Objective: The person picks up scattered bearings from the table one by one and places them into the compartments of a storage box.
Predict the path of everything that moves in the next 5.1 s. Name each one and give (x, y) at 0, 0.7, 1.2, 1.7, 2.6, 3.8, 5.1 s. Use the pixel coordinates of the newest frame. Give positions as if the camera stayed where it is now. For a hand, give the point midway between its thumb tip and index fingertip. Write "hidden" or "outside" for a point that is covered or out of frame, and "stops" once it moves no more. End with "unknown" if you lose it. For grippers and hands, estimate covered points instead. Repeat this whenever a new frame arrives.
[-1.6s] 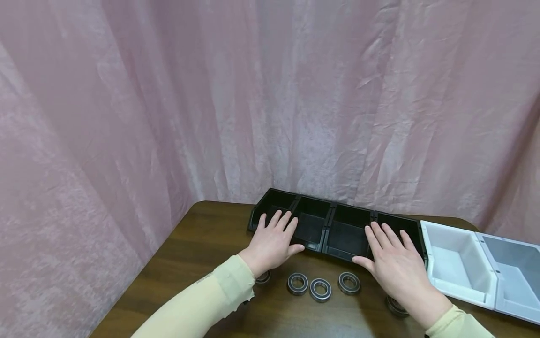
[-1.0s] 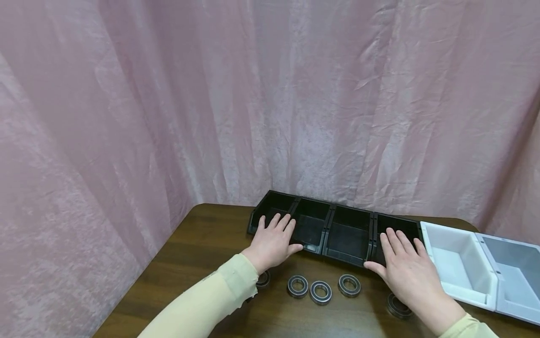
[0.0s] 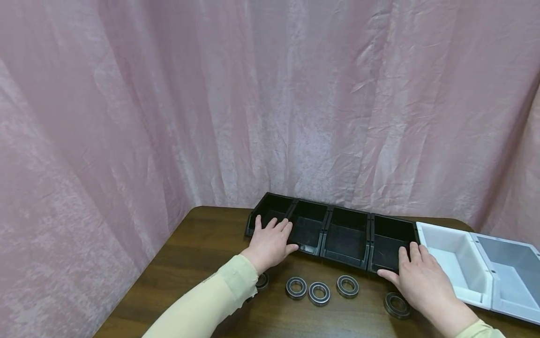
row of joined black, white and grey storage bins: (386, 247) (378, 245) (368, 241) (362, 239) (344, 235) (335, 233) (331, 231)
left hand: (292, 234) (286, 236) (280, 235) (274, 236) (260, 234) (253, 234) (293, 236)
right hand: (388, 260) (381, 262) (372, 255) (364, 252) (346, 245) (338, 246) (349, 246)

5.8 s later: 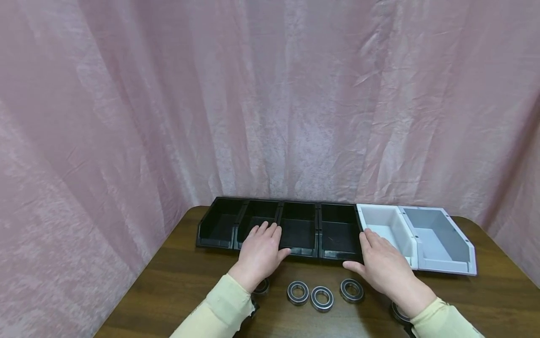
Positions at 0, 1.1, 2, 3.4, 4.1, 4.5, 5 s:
left hand: (282, 238) (274, 236) stops
right hand: (349, 248) (342, 250) (349, 252) (379, 281) (386, 300) (387, 307) (392, 307)

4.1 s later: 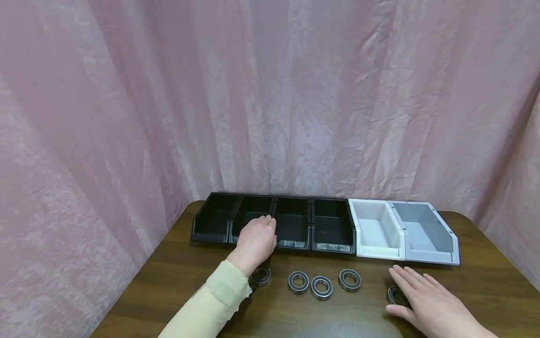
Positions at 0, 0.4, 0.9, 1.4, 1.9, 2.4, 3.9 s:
steel ball bearing: (399, 298) (399, 298) (399, 298) (398, 298) (399, 297) (399, 298) (410, 276)
right hand: (383, 289) (384, 295) (388, 296) (391, 296) (392, 296) (392, 297) (401, 277)

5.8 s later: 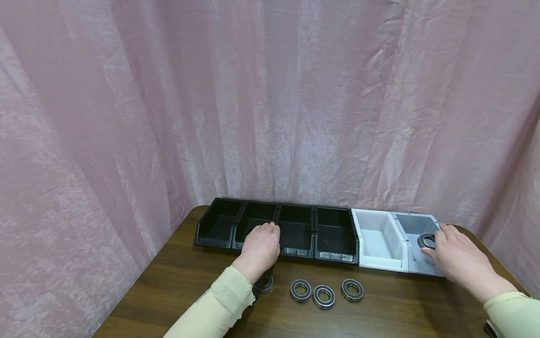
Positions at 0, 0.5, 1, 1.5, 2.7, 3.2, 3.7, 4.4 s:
steel ball bearing: (428, 242) (428, 239) (423, 239) (422, 239) (420, 243) (419, 243) (419, 247) (419, 251)
right hand: (428, 245) (429, 242) (422, 241) (422, 241) (419, 242) (418, 242) (417, 245) (419, 253)

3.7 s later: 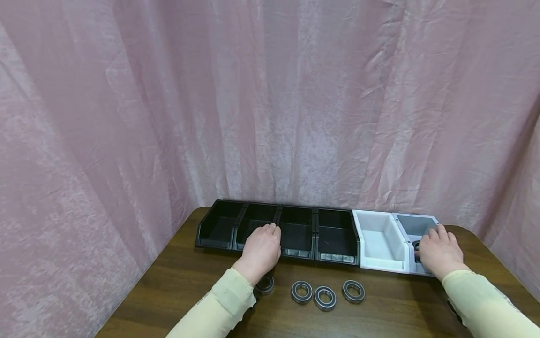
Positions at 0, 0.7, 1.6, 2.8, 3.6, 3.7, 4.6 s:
right hand: (419, 246) (421, 254) (419, 239) (391, 255) (365, 278) (363, 282) (349, 298)

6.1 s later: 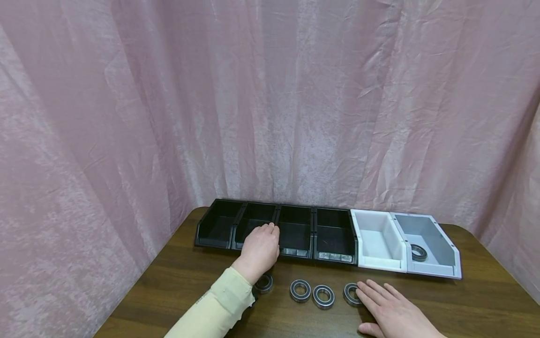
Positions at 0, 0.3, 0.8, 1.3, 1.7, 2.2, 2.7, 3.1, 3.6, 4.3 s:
steel ball bearing: (354, 294) (355, 294) (354, 295) (354, 294) (354, 294) (354, 294) (355, 295) (357, 293) (364, 285) (374, 271)
right hand: (352, 309) (351, 303) (348, 297) (346, 292) (347, 294) (347, 294) (348, 295) (349, 295) (357, 287) (368, 272)

